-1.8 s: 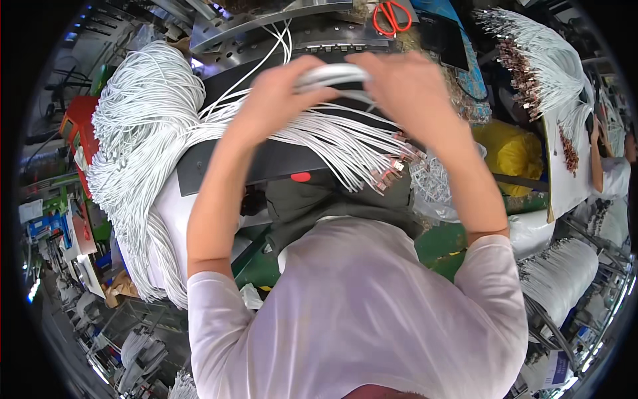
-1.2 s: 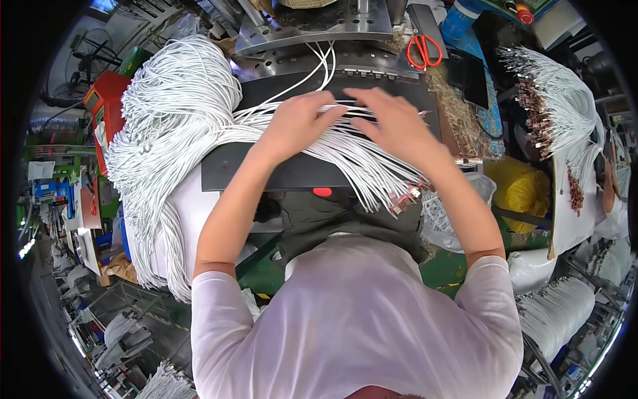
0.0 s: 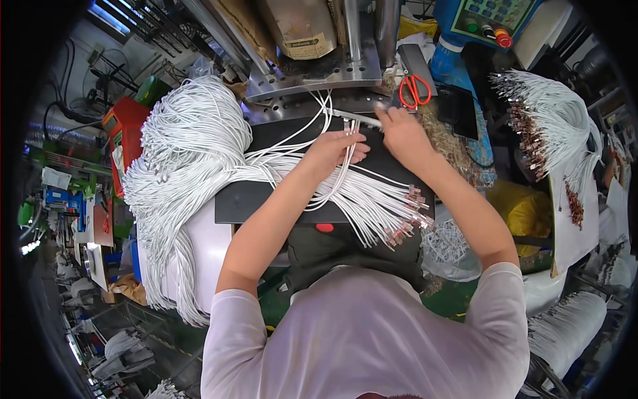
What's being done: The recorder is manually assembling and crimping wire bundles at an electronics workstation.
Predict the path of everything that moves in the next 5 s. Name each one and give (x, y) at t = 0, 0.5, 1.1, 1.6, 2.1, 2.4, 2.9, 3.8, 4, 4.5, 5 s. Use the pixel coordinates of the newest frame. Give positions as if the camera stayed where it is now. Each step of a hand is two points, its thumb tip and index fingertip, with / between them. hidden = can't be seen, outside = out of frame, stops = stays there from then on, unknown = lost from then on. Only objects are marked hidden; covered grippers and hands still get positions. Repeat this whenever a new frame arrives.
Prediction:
metal connector jig bar: (357, 118) (361, 120) (365, 126) (371, 128) (369, 133) (366, 135) (364, 140) (364, 140) (364, 140) (364, 140) (339, 109)
set of four white cables: (324, 110) (324, 110) (324, 110) (324, 110) (324, 110) (324, 110) (327, 111) (321, 93) (299, 87) hidden hidden
set of four white cables: (348, 155) (359, 156) (360, 158) (357, 163) (357, 166) (356, 169) (356, 174) (356, 174) (356, 174) (356, 174) (339, 143)
left hand: (357, 134)/(363, 137) (373, 150)/(372, 155) (371, 150)/(372, 154) (363, 150)/(362, 157) (351, 145)/(348, 156) (355, 150)/(347, 160) (321, 87)/(332, 95) (329, 93)/(337, 105) (302, 93)/(312, 99) (263, 160)/(260, 162) (356, 170)/(347, 166)
right hand: (386, 131)/(380, 111) (382, 133)/(372, 130) (380, 142)/(377, 133) (379, 146)/(380, 137) (380, 149)/(381, 138) (380, 152)/(380, 142) (392, 126)/(390, 123) (352, 53)/(356, 47) (353, 53)/(358, 48) (377, 108)/(378, 94) (369, 112)/(364, 98)

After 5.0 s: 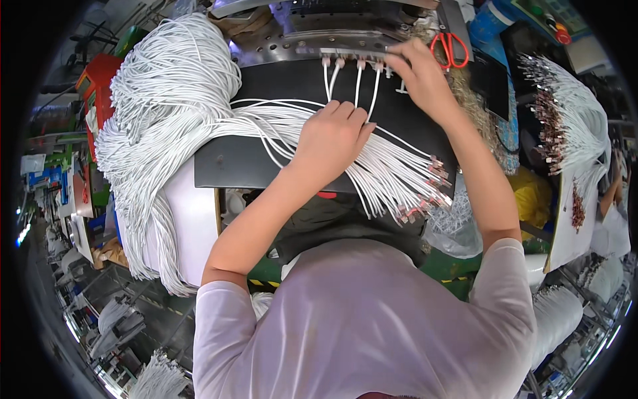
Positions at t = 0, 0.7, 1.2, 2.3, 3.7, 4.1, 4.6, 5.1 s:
metal connector jig bar: (377, 60) (394, 66) stops
bundle of white cables with copper plugs: (377, 165) (377, 165) (377, 165) (377, 165) (377, 165) (377, 165) (377, 165) (368, 142)
set of four white cables: (351, 95) (339, 54) (330, 55) stops
left hand: (371, 130)/(360, 124) (332, 22)/(328, 19) (312, 14)/(309, 0) (319, 13)/outside (254, 193)/(260, 193) (254, 190)/(262, 191) (345, 205)/(342, 161) (375, 162)/(376, 116)
right hand: (393, 62)/(388, 45) outside (336, 17)/outside (330, 24)/(339, 4) (396, 231)/(397, 224) (393, 217)/(392, 208) (501, 129)/(510, 124) (478, 94)/(508, 84)

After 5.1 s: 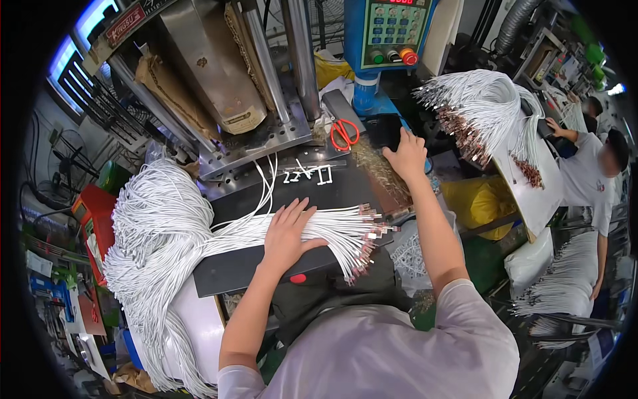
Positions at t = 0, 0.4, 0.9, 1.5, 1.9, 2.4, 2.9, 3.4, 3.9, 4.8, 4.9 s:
white plastic molding runner: (308, 174) (308, 174) (301, 173) (426, 260) hidden hidden hidden hidden hidden hidden hidden
bundle of white cables with copper plugs: (314, 229) (312, 220) (296, 225) (310, 220) (304, 225) (304, 224) (303, 228) (302, 231) (322, 237) stops
set of four white cables: hidden hidden hidden hidden hidden hidden hidden (287, 211) (315, 224) (303, 210) (304, 213)
left hand: (325, 242)/(312, 208) (326, 230)/(312, 199) (347, 237)/(337, 204) (270, 221)/(260, 213) (293, 218)/(286, 210) (241, 213)/(242, 213) (267, 216)/(264, 213) (290, 217)/(282, 217) (316, 234)/(323, 242) (312, 194)/(312, 199) (315, 197)/(314, 202)
right hand: (386, 151)/(406, 127) (394, 158)/(409, 131) (312, 182)/(307, 172) (426, 252)/(429, 247) (317, 227)/(310, 201) (327, 195)/(320, 186) (343, 192)/(335, 186) (311, 200)/(304, 191) (312, 202)/(308, 194) (323, 180)/(314, 174) (325, 176)/(315, 175)

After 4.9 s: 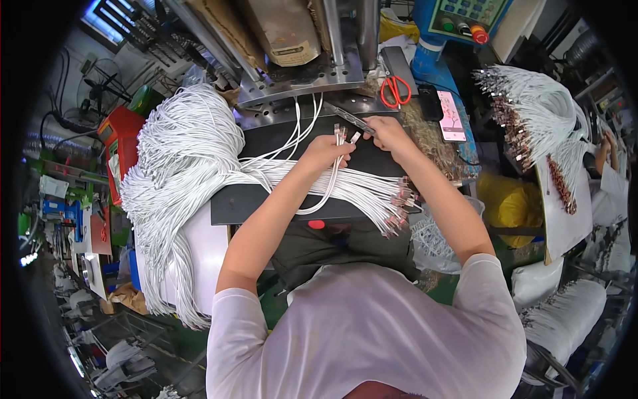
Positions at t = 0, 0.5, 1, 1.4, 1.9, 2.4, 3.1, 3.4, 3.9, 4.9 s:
metal connector jig bar: (349, 118) (344, 125) (346, 127) (356, 126) (356, 135) (348, 135) (355, 137) (350, 148) (350, 148) (341, 143)
set of four white cables: (305, 122) (305, 122) (305, 122) (305, 122) (305, 122) (305, 122) (305, 122) (305, 122) (298, 99) hidden
set of four white cables: (338, 160) (341, 161) (344, 163) (340, 164) (341, 170) (334, 168) (351, 173) (354, 179) (354, 179) (346, 163)
left hand: (353, 147)/(351, 151) (357, 148)/(356, 154) (353, 150)/(353, 156) (346, 145)/(349, 150) (347, 147)/(346, 158) (323, 140)/(323, 149) (343, 144)/(344, 156) (317, 128)/(313, 135) (306, 99)/(314, 107) (360, 184)/(355, 179)
right hand: (368, 128)/(357, 125) (363, 132)/(357, 127) (363, 140)/(360, 134) (361, 140)/(364, 132) (357, 148)/(361, 138) (355, 150)/(362, 136) (369, 153)/(367, 143) (367, 120)/(368, 111) (325, 54)/(330, 48) (377, 142)/(372, 134)

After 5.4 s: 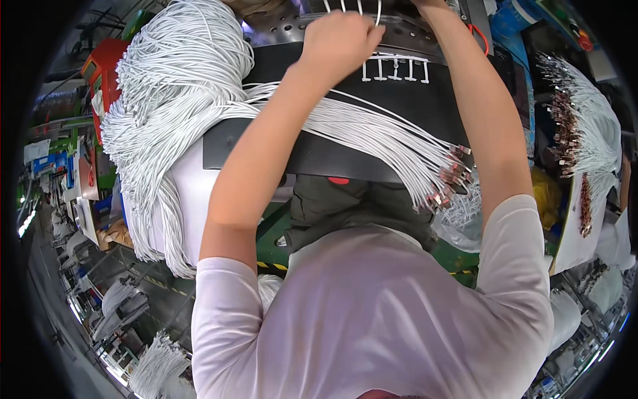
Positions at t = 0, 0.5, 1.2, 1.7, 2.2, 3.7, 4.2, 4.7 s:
white plastic molding runner: (396, 68) (396, 68) (396, 68) (396, 68) (396, 68) (512, 215) hidden hidden
bundle of white cables with copper plugs: (374, 132) (374, 132) (374, 132) (374, 132) (374, 132) (366, 126) (382, 125) (358, 116)
set of four white cables: (354, 14) (352, 50) (353, 39) stops
left hand: (370, 33)/(362, 33) outside (342, 26)/(344, 21) (280, 164)/(291, 169) (289, 172)/(301, 175) (303, 110)/(302, 88) (378, 136)/(366, 116) (321, 90)/(319, 87)
right hand: outside (359, 0)/outside (413, 31)/(415, 17) (430, 191)/(439, 180) (448, 222)/(445, 207) (519, 218)/(513, 212) (456, 167)/(479, 144) (392, 107)/(387, 79)

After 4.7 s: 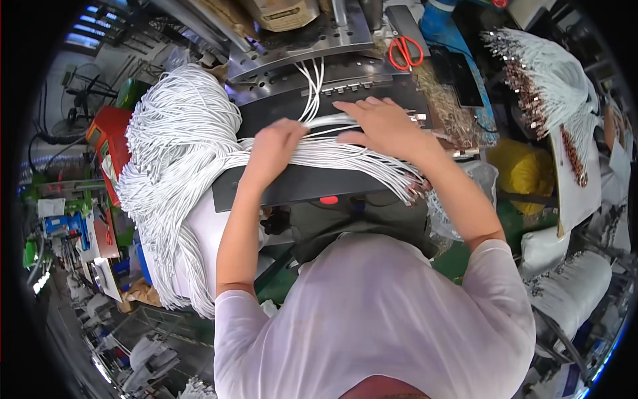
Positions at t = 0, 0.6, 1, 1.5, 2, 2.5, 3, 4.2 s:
metal connector jig bar: (342, 87) (342, 87) (342, 87) (342, 87) (349, 91) (358, 87) (357, 88) (368, 90)
bundle of white cables with copper plugs: (334, 145) (336, 135) (336, 150) (362, 158) stops
set of four white cables: hidden hidden hidden (367, 148) (342, 122) (354, 131) (357, 130) (352, 134)
left hand: (297, 131)/(296, 128) (292, 119)/(297, 123) (329, 111)/(318, 116) (366, 154)/(373, 165) (346, 93)/(351, 98) (366, 114)/(367, 118) (364, 113)/(366, 119) (359, 109)/(361, 117)
right hand: (353, 129)/(344, 108) (391, 114)/(385, 93) (360, 122)/(352, 96) (382, 92)/(376, 77) (378, 101)/(372, 85) (379, 93)/(371, 88) (378, 100)/(373, 93) (377, 110)/(377, 99)

